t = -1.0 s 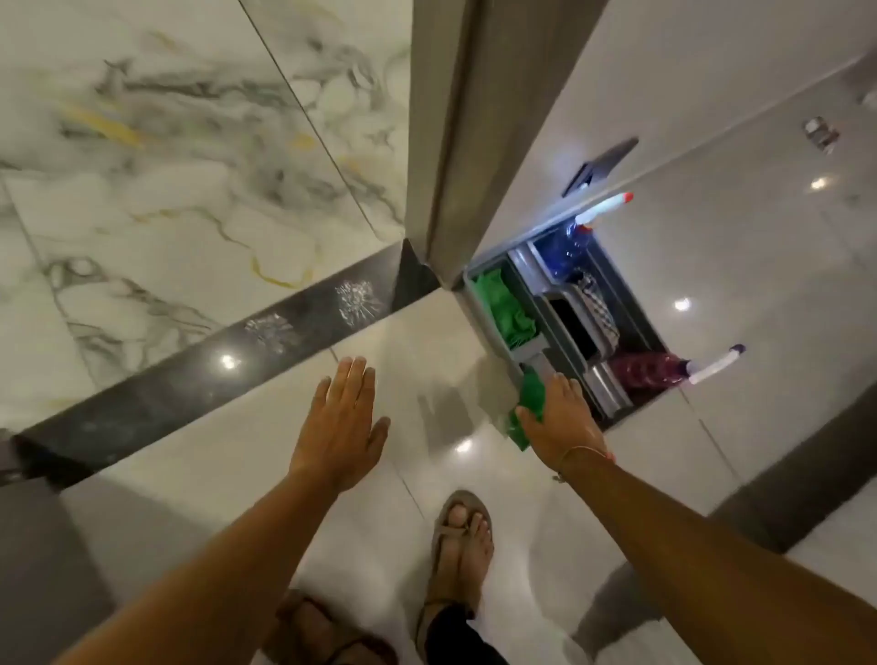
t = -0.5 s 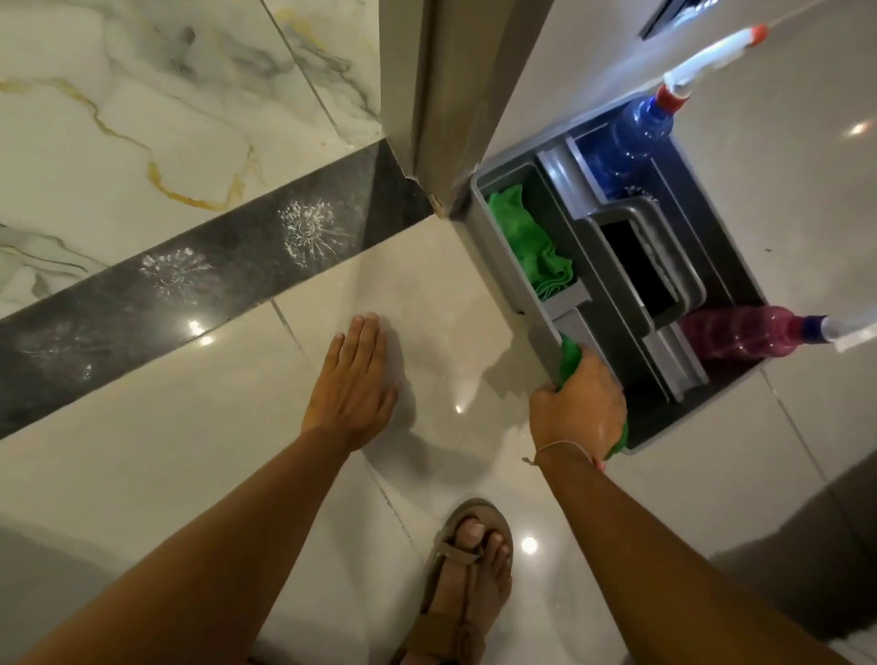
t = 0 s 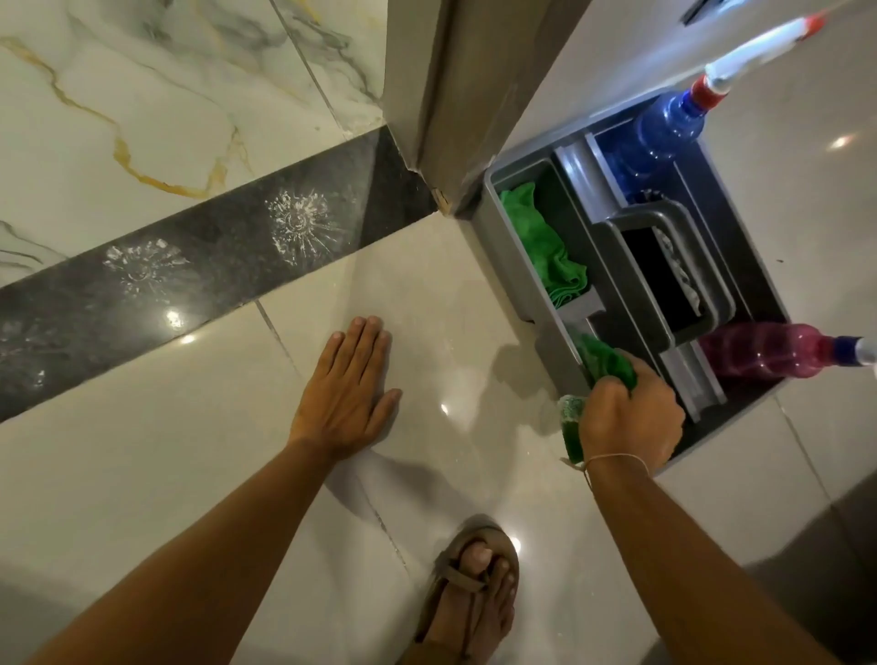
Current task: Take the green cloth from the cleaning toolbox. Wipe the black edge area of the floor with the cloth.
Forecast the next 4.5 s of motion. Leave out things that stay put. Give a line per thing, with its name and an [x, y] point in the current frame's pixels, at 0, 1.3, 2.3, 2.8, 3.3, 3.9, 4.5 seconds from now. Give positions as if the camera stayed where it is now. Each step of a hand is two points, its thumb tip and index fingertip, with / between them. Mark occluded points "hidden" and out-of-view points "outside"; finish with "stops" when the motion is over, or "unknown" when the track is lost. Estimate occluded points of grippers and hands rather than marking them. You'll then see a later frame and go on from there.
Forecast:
green cleaning cloth: [598, 381] [294, 189] [224, 257] [88, 292] outside outside outside
left hand: [395, 388]/[380, 332] [247, 423]/[215, 372] [91, 484]/[22, 460] [1, 526]/outside outside outside outside
right hand: [618, 389]/[623, 347] [278, 228]/[269, 174] [226, 301]/[199, 248] [67, 334]/[42, 275] outside outside outside

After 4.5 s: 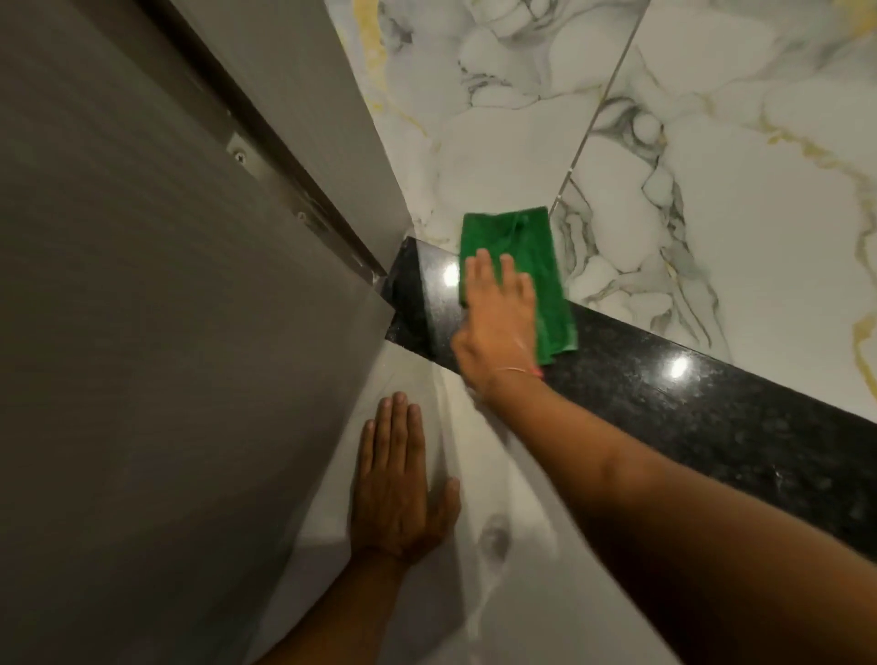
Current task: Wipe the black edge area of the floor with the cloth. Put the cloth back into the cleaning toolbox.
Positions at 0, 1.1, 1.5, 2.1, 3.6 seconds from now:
green cleaning cloth: [521, 281] outside outside outside outside
left hand: [451, 479]/[412, 408] [634, 576]/[607, 482] outside/[765, 580] outside outside
right hand: [472, 324]/[475, 253] outside outside outside outside

